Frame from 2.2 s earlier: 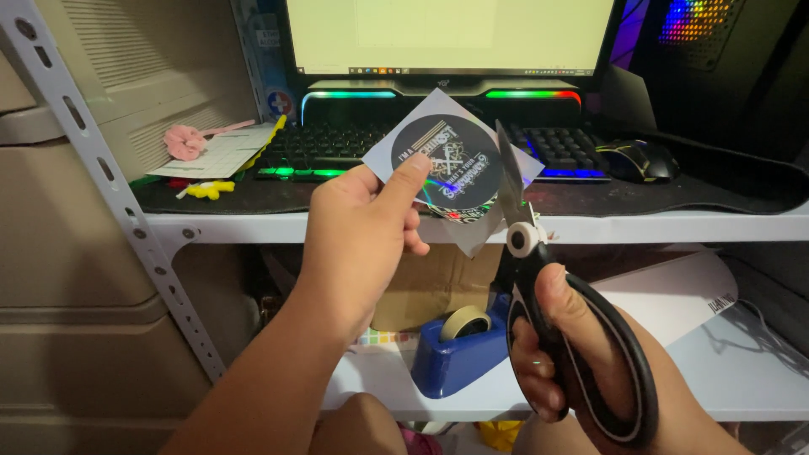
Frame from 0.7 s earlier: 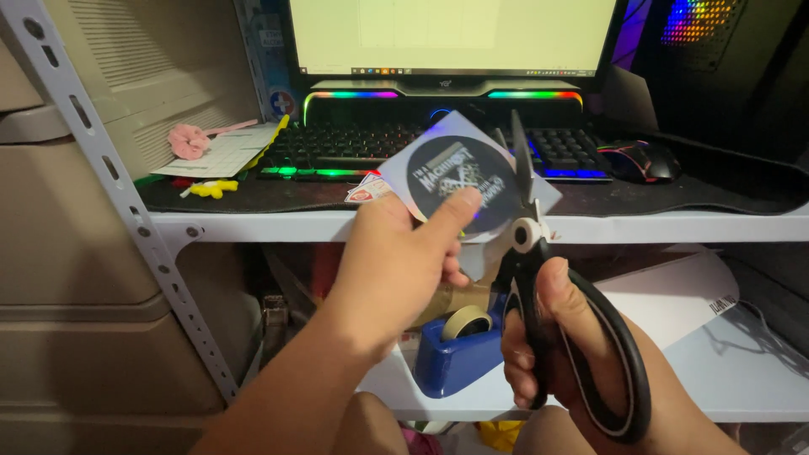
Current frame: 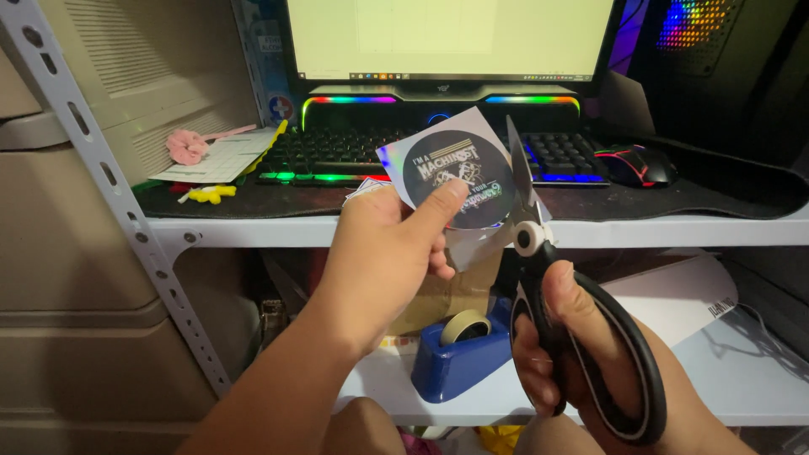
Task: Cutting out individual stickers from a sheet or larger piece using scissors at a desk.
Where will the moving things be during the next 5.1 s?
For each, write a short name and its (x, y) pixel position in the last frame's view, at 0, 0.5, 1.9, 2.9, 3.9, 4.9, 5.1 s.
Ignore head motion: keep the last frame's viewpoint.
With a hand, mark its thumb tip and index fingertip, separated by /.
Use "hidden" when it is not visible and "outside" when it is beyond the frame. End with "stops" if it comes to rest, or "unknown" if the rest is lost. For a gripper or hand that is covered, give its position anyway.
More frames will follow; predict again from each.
round black holographic sticker: (459, 179) (469, 184) (478, 189) (478, 181) (473, 191) (479, 188) (478, 185)
left hand: (458, 186)/(453, 225) (483, 205)/(477, 243) (471, 199)/(454, 254) (454, 187)/(446, 234) (477, 201)/(463, 238) (466, 194)/(463, 230) (462, 188)/(470, 220)
right hand: (559, 266)/(527, 354) (558, 266)/(515, 343) (567, 260)/(522, 335) (570, 260)/(529, 336) (566, 271)/(547, 328) (571, 267)/(521, 344) (574, 266)/(534, 348)

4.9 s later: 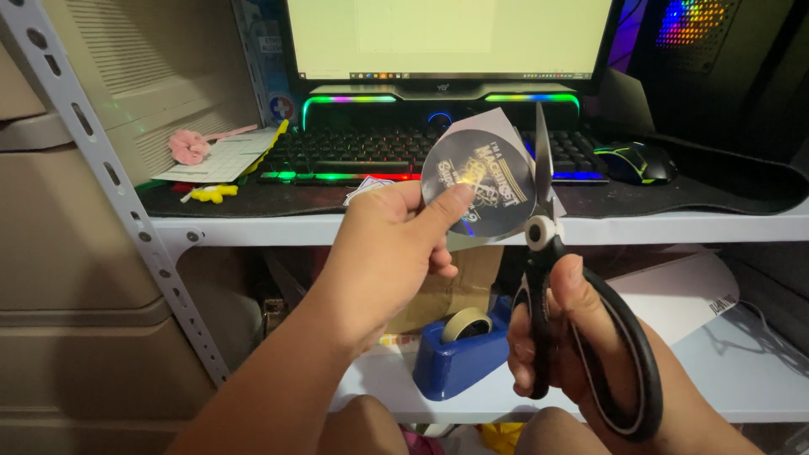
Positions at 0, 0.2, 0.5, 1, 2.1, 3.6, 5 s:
round black holographic sticker: (478, 183) (476, 180) (472, 178) (470, 177) (462, 168) (477, 177) (458, 187)
left hand: (464, 189)/(462, 225) (461, 184)/(469, 215) (457, 179)/(460, 214) (480, 189)/(463, 228) (450, 176)/(451, 215) (451, 170)/(430, 220) (425, 155)/(418, 207)
right hand: (570, 262)/(520, 339) (572, 260)/(533, 343) (571, 257)/(540, 349) (561, 263)/(514, 344) (558, 268)/(529, 358) (573, 261)/(528, 345) (560, 276)/(527, 356)

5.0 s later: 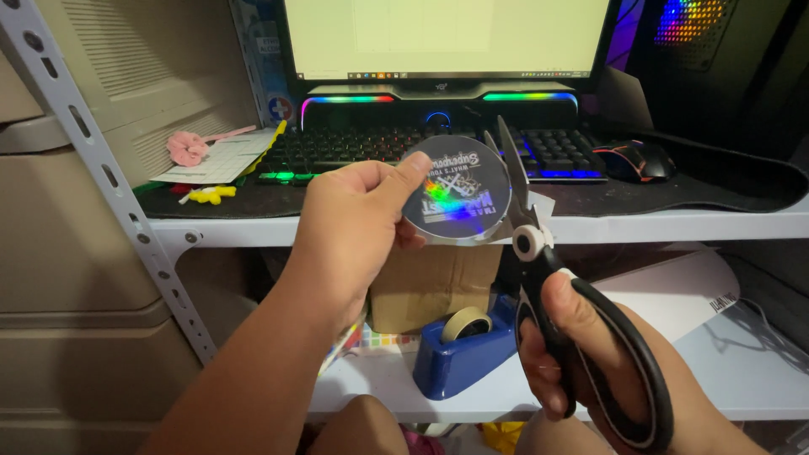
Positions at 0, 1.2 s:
left hand: (421, 155)/(415, 208) (470, 186)/(458, 205)

